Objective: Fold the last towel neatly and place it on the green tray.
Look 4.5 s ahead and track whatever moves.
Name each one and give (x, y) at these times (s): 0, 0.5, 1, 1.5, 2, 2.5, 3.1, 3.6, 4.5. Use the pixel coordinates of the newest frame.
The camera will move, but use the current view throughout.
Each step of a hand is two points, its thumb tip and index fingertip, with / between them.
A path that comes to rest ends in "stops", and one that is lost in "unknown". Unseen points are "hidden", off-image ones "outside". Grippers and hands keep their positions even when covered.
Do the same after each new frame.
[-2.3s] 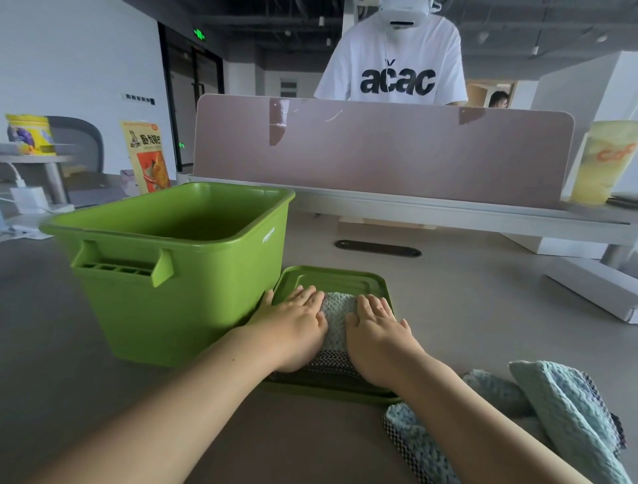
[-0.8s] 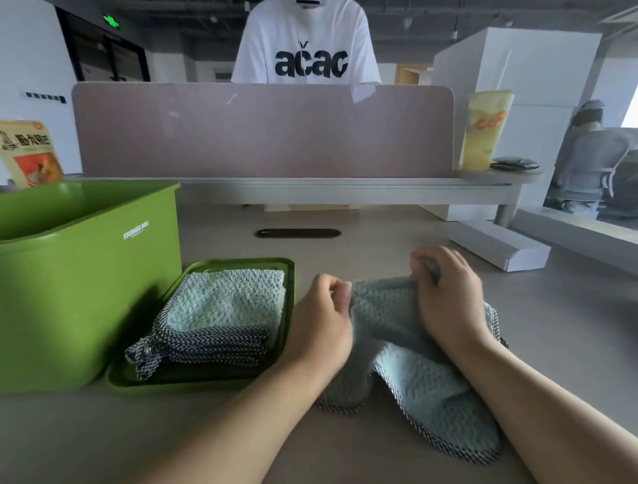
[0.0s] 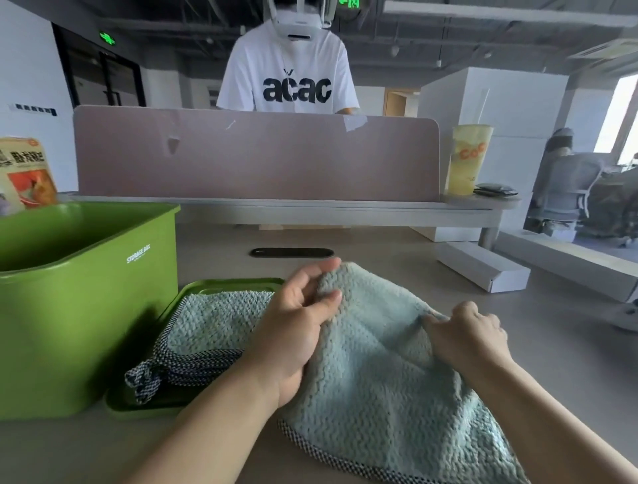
light blue towel with checkered trim: (389, 379) (357, 363) (373, 321) (394, 291) (399, 281) (394, 352) (399, 373) (416, 352) (388, 365)
left hand: (340, 297)/(347, 265) (291, 263)/(295, 241) (252, 240)/(259, 244) (301, 255)/(302, 239) (274, 237)/(279, 241) (290, 250)/(295, 265) (364, 333)/(386, 290) (365, 312)/(370, 310) (373, 278)/(379, 285)
right hand: (425, 309)/(454, 321) (420, 336)/(436, 351) (465, 272)/(448, 257) (499, 266)/(497, 245) (522, 246)/(508, 251) (479, 330)/(479, 341) (387, 332)/(382, 273) (419, 287)/(420, 295) (379, 308)/(386, 329)

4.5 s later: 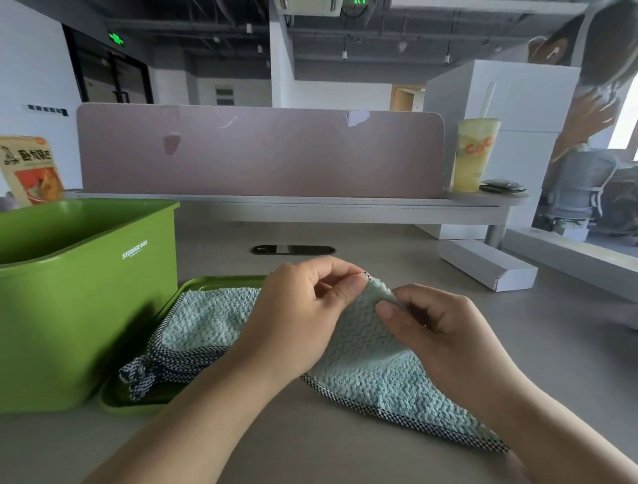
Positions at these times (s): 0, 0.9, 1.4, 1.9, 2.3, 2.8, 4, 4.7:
light blue towel with checkered trim: (384, 364) (352, 292) (323, 279) (317, 278) (344, 323) (356, 348) (329, 316) (336, 321)
left hand: (368, 274)/(374, 282) (368, 48)/(369, 61) (331, 14)/(335, 34) (342, 15)/(342, 32) (374, 50)/(375, 62) (263, 223)/(298, 271) (301, 278)/(294, 245) (292, 265)/(285, 249)
right hand: (375, 306)/(382, 328) (380, 253)/(391, 278) (379, 359)/(396, 381) (357, 381)/(360, 360) (355, 286)/(341, 286) (375, 266)/(354, 264) (374, 292)/(382, 235) (386, 271)/(383, 255)

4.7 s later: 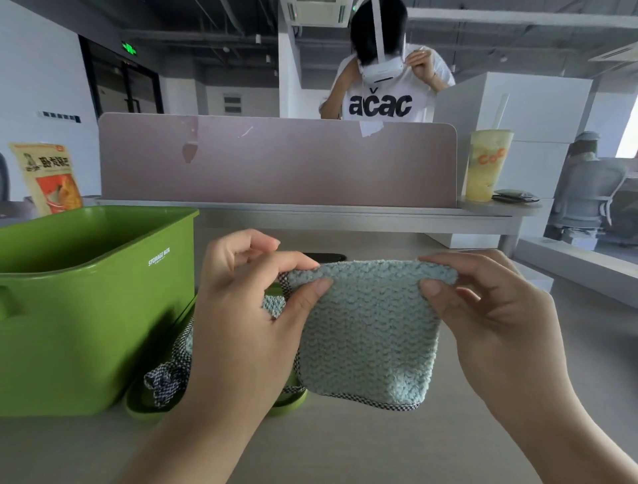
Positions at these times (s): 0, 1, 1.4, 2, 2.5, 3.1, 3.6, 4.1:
light blue towel with checkered trim: (367, 331) (383, 340) (357, 342) (247, 284) (241, 309) (238, 317) (242, 335) (246, 340)
left hand: (324, 276)/(316, 260) (368, 342)/(366, 338) (332, 316)/(339, 339) (209, 281)/(208, 262) (190, 302)/(196, 279) (174, 317)/(200, 295) (230, 310)/(242, 291) (231, 315)/(236, 298)
right hand: (415, 283)/(413, 267) (417, 292)/(381, 313) (377, 326)/(356, 328) (264, 300)/(256, 302) (275, 319)/(284, 305) (272, 331)/(281, 310) (240, 309)/(234, 299) (255, 322)/(259, 299)

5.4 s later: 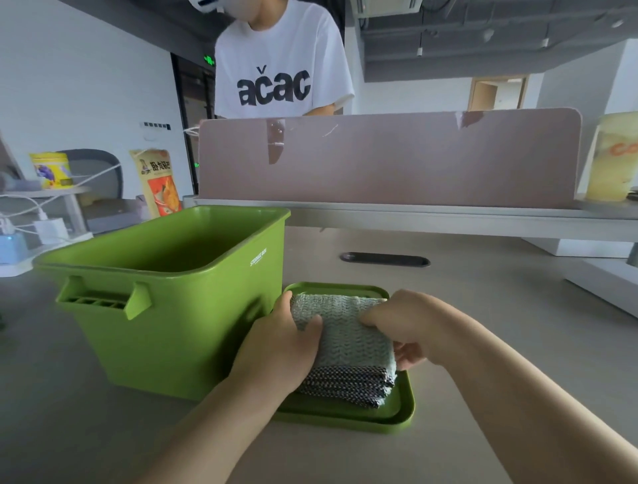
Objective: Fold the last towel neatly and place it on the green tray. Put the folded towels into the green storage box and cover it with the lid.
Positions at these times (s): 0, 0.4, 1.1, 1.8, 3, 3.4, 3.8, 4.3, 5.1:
light blue towel with checkered trim: (344, 334) (343, 331) (347, 309) (382, 278) (166, 244) (172, 272) (180, 322) (174, 332) hidden
stack of folded light blue towels: (344, 364) (344, 361) (342, 302) (324, 220) outside (49, 284) (86, 334) (85, 343) hidden
green storage box: (171, 297) (171, 297) (171, 297) (171, 297) (180, 247) (158, 256) (145, 265) (136, 265) (175, 300)
left hand: (315, 307)/(299, 287) (313, 306)/(293, 285) (331, 280)/(315, 276) (371, 225)/(340, 197) (50, 208)/(77, 242) (6, 229)/(60, 251) outside/(42, 263) (1, 239)/(9, 289) (102, 234)/(108, 243)
right hand: (366, 319)/(376, 336) (353, 321)/(359, 330) (360, 289)/(347, 266) (389, 243)/(364, 221) (157, 218)/(189, 216) (165, 269)/(175, 269) (190, 293)/(227, 263) (166, 294)/(188, 249) (254, 250)/(252, 252)

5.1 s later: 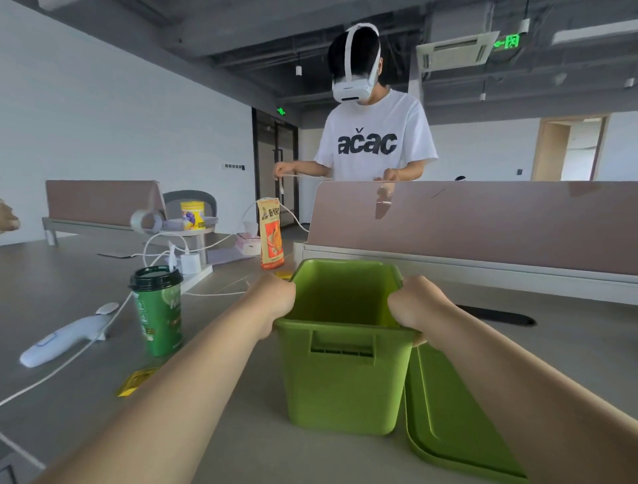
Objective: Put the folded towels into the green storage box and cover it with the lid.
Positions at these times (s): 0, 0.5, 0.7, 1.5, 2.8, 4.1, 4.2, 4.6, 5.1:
green storage box: (346, 344) (340, 344) (340, 344) (340, 344) (340, 344) (338, 358) (332, 360) (384, 390) (393, 387)
green tray-like box lid: (464, 414) (474, 407) (501, 421) (567, 324) (356, 277) (340, 293) (338, 294) (377, 319) (392, 314)
left hand: (290, 285)/(286, 291) (442, 271)/(454, 286) (511, 384)/(507, 398) (478, 345)/(465, 322) (291, 265)/(290, 259) (298, 278)/(292, 272) (304, 275)/(291, 275) (360, 291)/(354, 282) (379, 291)/(358, 274)
right hand: (407, 308)/(397, 306) (530, 405)/(519, 399) (570, 432)/(561, 416) (637, 381)/outside (407, 281)/(407, 277) (393, 288)/(377, 283) (390, 295)/(374, 299) (371, 296)/(388, 331) (388, 303)/(403, 284)

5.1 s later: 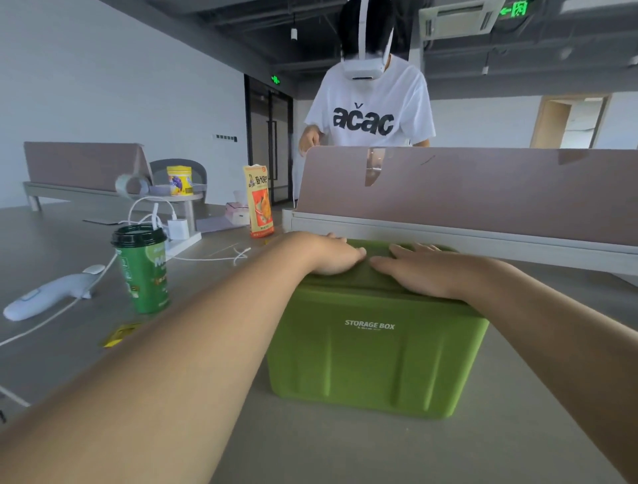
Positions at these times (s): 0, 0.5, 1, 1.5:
green storage box: (371, 339) (387, 341) (396, 338) (434, 349)
green tray-like box lid: (374, 271) (385, 272) (395, 273) (434, 278)
left hand: (362, 249)/(342, 235) (351, 248)/(333, 235) (355, 244)/(343, 237) (350, 243)/(365, 236)
right hand: (369, 259)/(386, 244) (392, 254)/(403, 240) (406, 246)/(404, 245) (480, 256)/(483, 244)

